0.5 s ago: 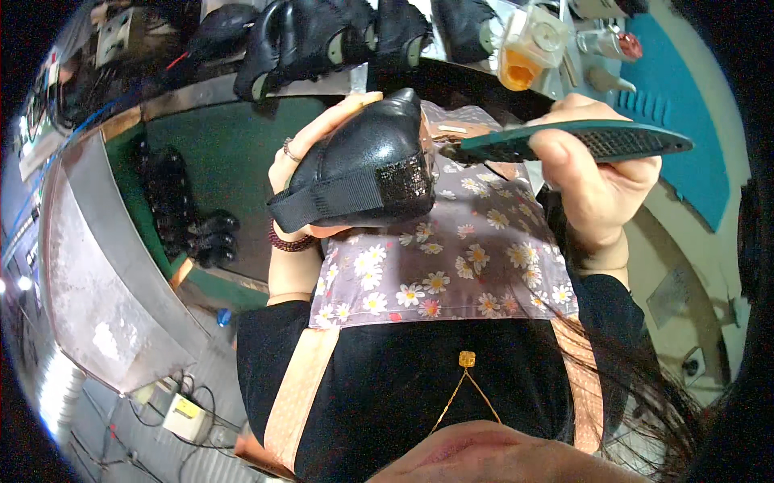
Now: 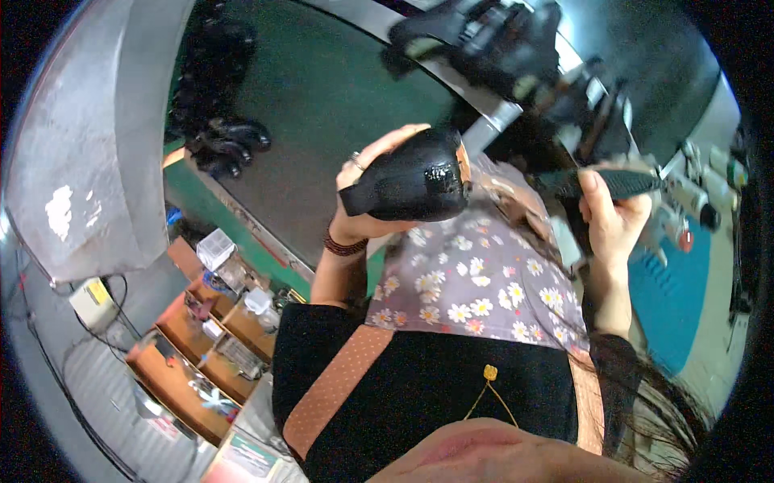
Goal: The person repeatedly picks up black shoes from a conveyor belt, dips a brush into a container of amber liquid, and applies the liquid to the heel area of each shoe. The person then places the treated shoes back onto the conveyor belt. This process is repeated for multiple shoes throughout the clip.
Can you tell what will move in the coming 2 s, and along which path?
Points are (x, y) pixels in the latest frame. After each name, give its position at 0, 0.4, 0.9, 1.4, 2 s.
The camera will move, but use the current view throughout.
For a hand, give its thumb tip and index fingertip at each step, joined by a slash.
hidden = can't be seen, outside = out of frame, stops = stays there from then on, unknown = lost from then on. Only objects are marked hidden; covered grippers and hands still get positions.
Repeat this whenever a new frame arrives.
black leather shoe: (411, 178) (338, 68) (303, 29) (271, 7) outside
dark green brush: (601, 184) (612, 199) (600, 219) (608, 240) (602, 256)
left hand: (434, 208)/(415, 131) (351, 57)/(332, 52) (364, 69)/(343, 47) (319, 15)/(295, 7) (489, 115)/(504, 59)
right hand: (580, 170)/(584, 174) (591, 185)/(595, 210) (575, 212)/(579, 236) (584, 232)/(585, 252) (595, 247)/(591, 246)

